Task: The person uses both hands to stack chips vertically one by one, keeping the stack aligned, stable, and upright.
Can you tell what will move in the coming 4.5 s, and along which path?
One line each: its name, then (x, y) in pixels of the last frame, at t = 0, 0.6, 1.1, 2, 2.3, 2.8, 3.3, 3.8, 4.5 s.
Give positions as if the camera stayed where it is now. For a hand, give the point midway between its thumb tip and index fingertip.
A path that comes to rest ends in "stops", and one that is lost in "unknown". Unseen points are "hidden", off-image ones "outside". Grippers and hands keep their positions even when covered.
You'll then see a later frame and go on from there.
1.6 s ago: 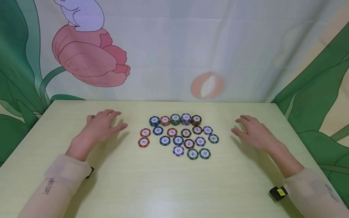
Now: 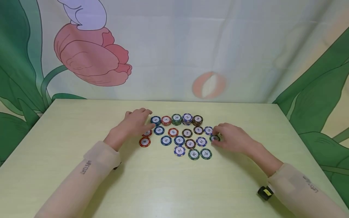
green poker chip: (215, 139) (215, 139) (215, 139) (215, 139) (215, 139) (211, 130) (202, 128) (195, 125) (188, 125)
left hand: (152, 118) (164, 117) (169, 118) stops
right hand: (205, 137) (206, 137) (207, 137) (207, 137) (208, 136) (204, 130) (196, 127) (190, 124) (184, 123)

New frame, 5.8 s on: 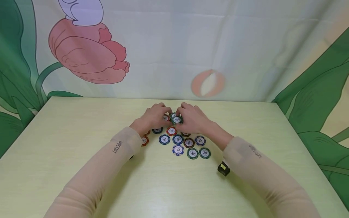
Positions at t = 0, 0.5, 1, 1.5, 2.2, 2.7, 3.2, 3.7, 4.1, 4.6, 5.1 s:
right hand: (174, 120) (173, 119) (174, 119) (174, 118) (173, 117) (176, 118) (177, 119) (182, 123) (189, 130) (200, 143) (202, 142)

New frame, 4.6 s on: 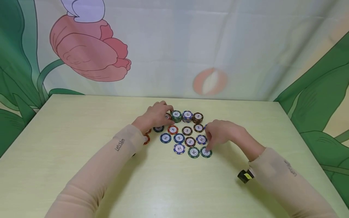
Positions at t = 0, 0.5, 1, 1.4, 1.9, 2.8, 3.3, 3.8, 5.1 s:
green poker chip: (206, 152) (208, 149) (208, 148) (207, 148) (207, 148) (191, 128) (183, 120) (180, 117) (176, 114)
right hand: (201, 142) (203, 140) (203, 145) (203, 145) (204, 145) (186, 127) (179, 120) (176, 117) (173, 116)

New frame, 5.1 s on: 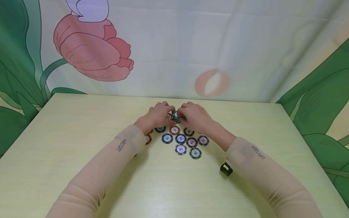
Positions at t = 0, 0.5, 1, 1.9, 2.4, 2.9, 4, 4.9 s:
right hand: (175, 117) (175, 117) (175, 117) (186, 134) (189, 145) (190, 148) (190, 150) (194, 150)

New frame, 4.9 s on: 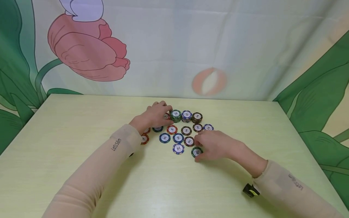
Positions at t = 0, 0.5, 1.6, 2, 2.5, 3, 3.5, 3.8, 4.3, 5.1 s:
green poker chip: (197, 152) (197, 153) (187, 131) (184, 124) (180, 119) (177, 117) (177, 115) stops
right hand: (191, 149) (193, 150) (184, 130) (180, 123) (177, 119) (175, 118) (176, 117) (176, 117) (174, 116) (177, 116)

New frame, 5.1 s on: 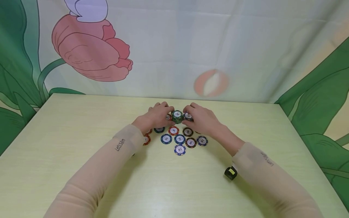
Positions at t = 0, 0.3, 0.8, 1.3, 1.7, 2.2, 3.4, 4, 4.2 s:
purple poker chip: hidden hidden (210, 129) (210, 129) (210, 129) (210, 130) (193, 117) (190, 116) (189, 115)
left hand: (171, 116) (171, 116) (173, 116) (179, 116) stops
right hand: (179, 117) (188, 118) (201, 126) (203, 128) (202, 129) (204, 130) (187, 117) stops

